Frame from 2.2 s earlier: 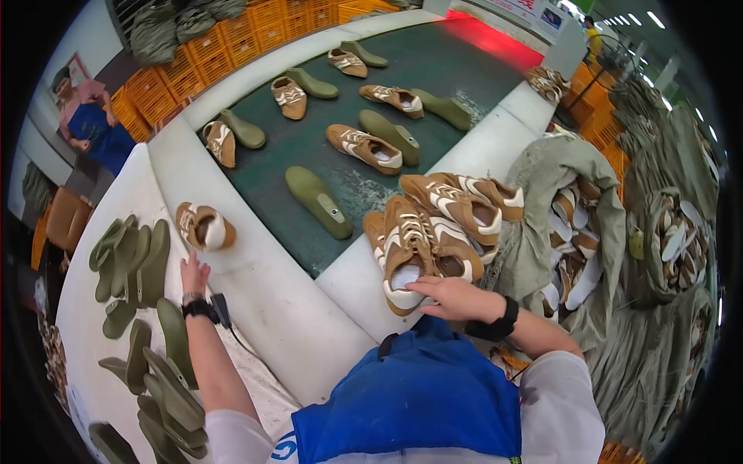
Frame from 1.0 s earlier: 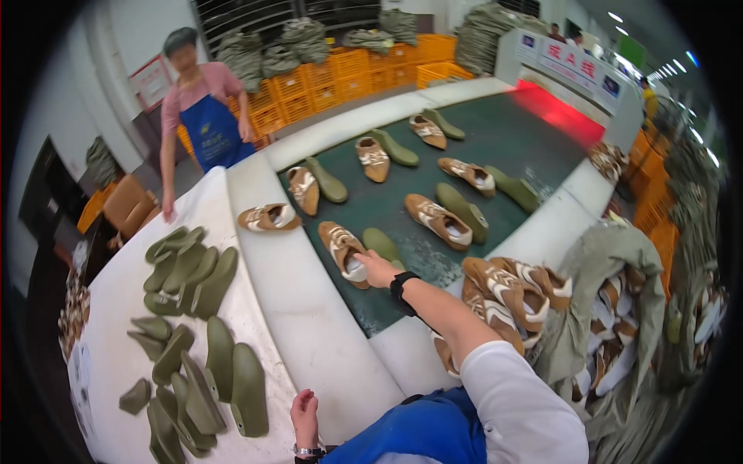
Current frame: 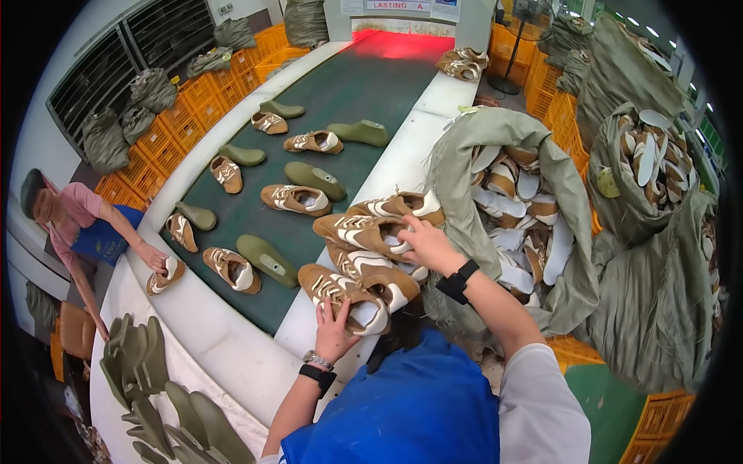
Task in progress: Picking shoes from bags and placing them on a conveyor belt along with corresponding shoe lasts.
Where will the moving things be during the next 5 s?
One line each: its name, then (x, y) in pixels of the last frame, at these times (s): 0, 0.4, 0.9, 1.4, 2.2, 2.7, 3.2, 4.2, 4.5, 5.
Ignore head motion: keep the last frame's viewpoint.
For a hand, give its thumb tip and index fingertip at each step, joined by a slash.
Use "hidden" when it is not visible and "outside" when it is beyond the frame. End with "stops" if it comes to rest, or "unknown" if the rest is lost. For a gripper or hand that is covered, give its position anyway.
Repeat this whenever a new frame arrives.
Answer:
brown and white sneaker upper: hidden hidden (501, 229) (428, 228) (297, 339) (310, 338) stops
brown and white sneaker upper: hidden hidden hidden hidden (495, 241) (461, 229) (348, 285) (178, 287) stops
brown and white sneaker upper: hidden hidden hidden hidden hidden hidden hidden (523, 259) (532, 263) (500, 278)
left hand: (359, 338)/(348, 301) (348, 342)/(340, 303) (345, 318)/(339, 285) (417, 281)/(420, 257) (300, 365)/(296, 357) (377, 306)/(369, 274) (267, 290)/(279, 278) (247, 298)/(251, 292) (299, 290)/(299, 280) (440, 276)/(474, 248)
right hand: (407, 257)/(401, 237) (477, 246)/(477, 229) (508, 244)/(510, 239) (465, 237)/(449, 233) (502, 261)/(508, 257) (495, 241)/(475, 225) (421, 282)/(397, 228) (503, 292)/(513, 293) (535, 277)/(535, 284) (569, 284)/(554, 284)

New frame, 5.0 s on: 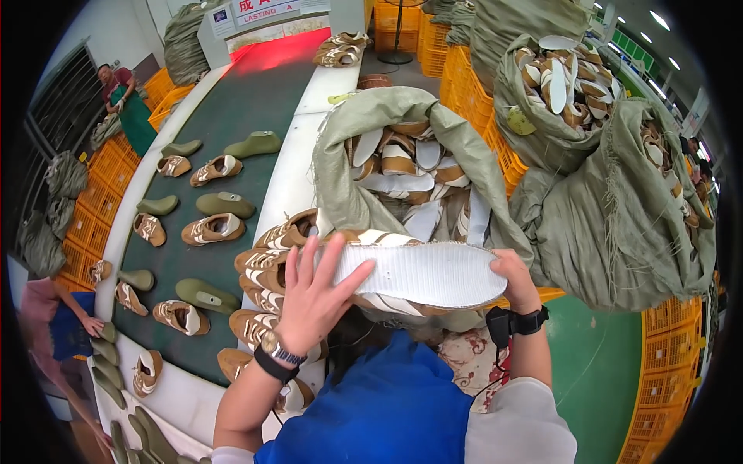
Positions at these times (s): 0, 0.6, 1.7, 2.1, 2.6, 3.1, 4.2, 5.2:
brown and white sneaker upper: (412, 274) (189, 317) (248, 422) stops
brown and white sneaker upper: hidden (448, 277) (220, 320) (186, 397) (150, 422) stops
brown and white sneaker upper: hidden hidden hidden hidden hidden hidden (256, 299) (248, 410)
left hand: (341, 298)/(359, 263) (194, 369)/(200, 355) (264, 416)/(232, 410) (188, 419)/(186, 412) (209, 384)/(208, 377) (235, 361)/(232, 351) (287, 354)/(284, 325) (233, 428)/(226, 426)
right hand: (494, 257)/(477, 261) (456, 281)/(468, 265) (250, 283)/(242, 259) (274, 347)/(256, 327) (422, 259)/(420, 250) (365, 297)/(366, 291) (323, 385)/(318, 378) (459, 243)/(469, 241)

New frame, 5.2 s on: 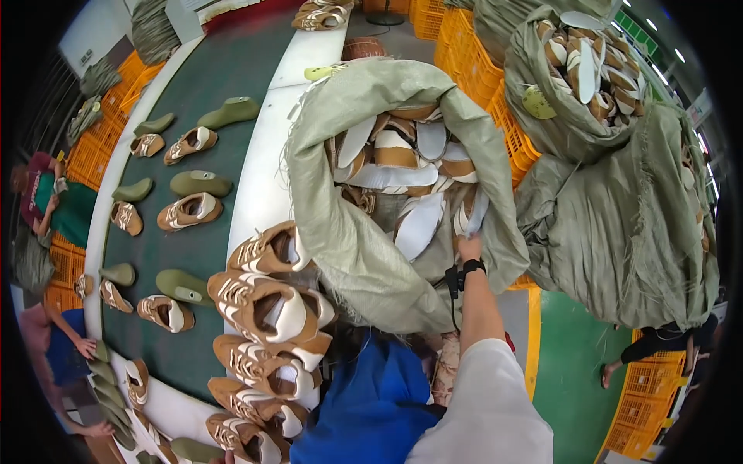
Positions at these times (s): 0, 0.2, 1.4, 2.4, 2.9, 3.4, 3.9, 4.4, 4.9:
brown and white sneaker upper: (470, 212) (446, 182) (244, 353) (221, 401) (178, 415) (148, 398) stops
green plastic shoe last: (197, 450) (197, 450) (197, 450) (197, 450) (197, 450) (197, 450) (201, 443) (177, 393) (178, 356)
brown and white sneaker upper: (262, 306) (262, 306) (262, 306) (262, 306) (262, 306) (262, 306) (262, 306) (262, 306) (245, 299)
left hand: (235, 453)/(228, 450) (223, 457)/outside (267, 434)/(234, 411) outside (188, 457)/(169, 450) (228, 444)/(209, 444) (214, 443)/(197, 445) (179, 408)/(161, 398) (186, 375)/(175, 365)
right hand: (465, 236)/(476, 233) (442, 220)/(449, 207) (226, 377)/(221, 373) (185, 393)/(170, 378) (242, 366)/(231, 351) (258, 383)/(246, 372) (262, 399)/(248, 389) (266, 385)/(252, 373) (270, 346)/(254, 331)

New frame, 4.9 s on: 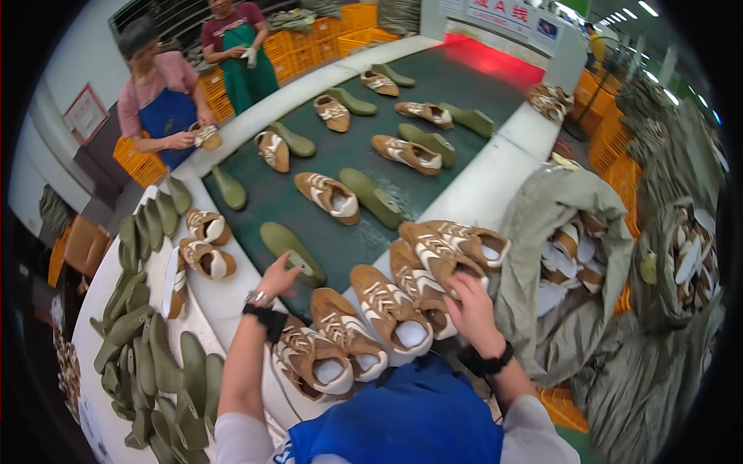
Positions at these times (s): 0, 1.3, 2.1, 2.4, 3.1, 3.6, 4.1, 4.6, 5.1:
green plastic shoe last: (291, 253) (305, 239) stops
brown and white sneaker upper: (441, 258) (319, 338) (252, 235) (265, 231) stops
brown and white sneaker upper: hidden hidden hidden hidden (544, 299) (533, 302) (546, 287) (457, 304) (403, 310)
left hand: (298, 271)/(288, 256) (256, 344)/(240, 327) (303, 375)/(285, 361) (309, 387)/(276, 369) (296, 370)/(275, 347) (288, 344)/(272, 324) (376, 336)/(373, 302) (390, 359)/(377, 292) (303, 326)/(350, 329)
right hand: (448, 298)/(452, 280) (358, 327)/(337, 311) (268, 249)/(258, 239) (350, 319)/(337, 310) (525, 306)/(530, 303) (522, 308)/(522, 312) (533, 321)/(537, 306) (510, 292)/(505, 284) (472, 239)/(453, 230)

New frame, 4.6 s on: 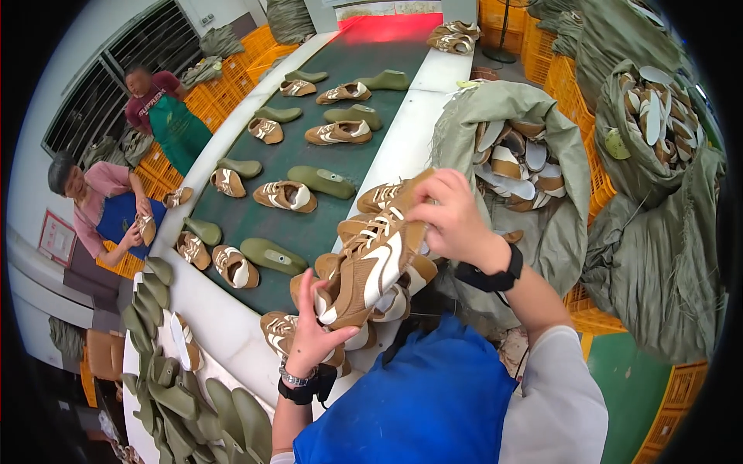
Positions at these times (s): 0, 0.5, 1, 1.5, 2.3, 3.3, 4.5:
brown and white sneaker upper: (371, 253) (336, 280) (234, 331) (224, 329) (336, 307) (327, 292) hidden
brown and white sneaker upper: hidden hidden hidden hidden (487, 246) (431, 220) (297, 291)
left hand: (351, 330)/(309, 272) (274, 330)/(313, 317) (251, 357)/(238, 356) (255, 340)/(230, 343) (357, 352)/(344, 330) (377, 307)/(373, 263) (312, 340)/(288, 321)
right hand: (429, 221)/(415, 215) (369, 189)/(353, 190) (432, 197)/(426, 189) (508, 259)/(506, 247) (491, 256)/(513, 261) (451, 235)/(446, 210) (438, 209)/(432, 205)

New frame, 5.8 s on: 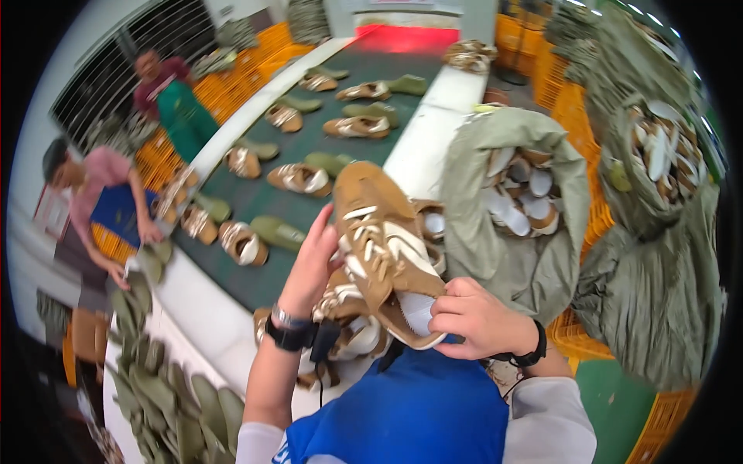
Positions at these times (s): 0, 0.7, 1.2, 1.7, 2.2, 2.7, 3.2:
brown and white sneaker upper: (389, 253) (302, 271) (383, 271) stops
brown and white sneaker upper: hidden hidden hidden (492, 165) (477, 215) (327, 253) (165, 290)
left hand: (329, 228)/(335, 212) (237, 348)/(231, 337) (300, 373)/(291, 355) (288, 347)/(278, 330) (317, 312)/(299, 268) (238, 318)/(223, 277) (193, 309)/(185, 308)
right hand: (443, 346)/(440, 330) (362, 334)/(346, 312) (422, 246)/(413, 230) (487, 162)/(496, 162) (556, 231)/(543, 228) (432, 225)/(401, 220) (520, 199)/(521, 195)

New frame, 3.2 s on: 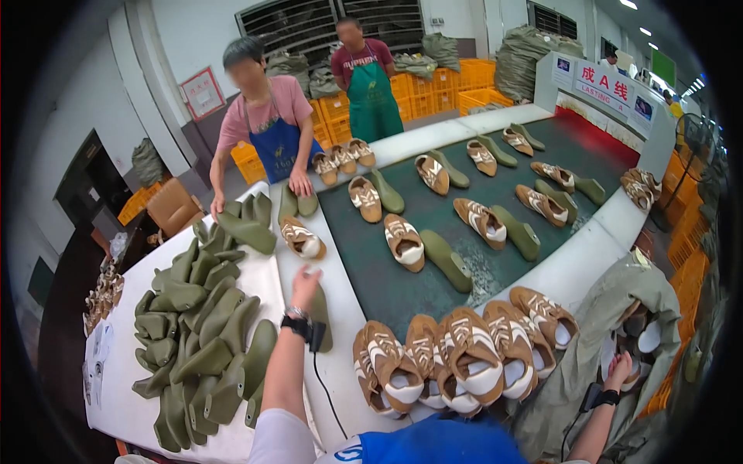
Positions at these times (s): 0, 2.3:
left hand: (318, 271)/(308, 264) (405, 336)/(405, 313)
right hand: (624, 352)/(626, 349) (526, 371)/(532, 355)

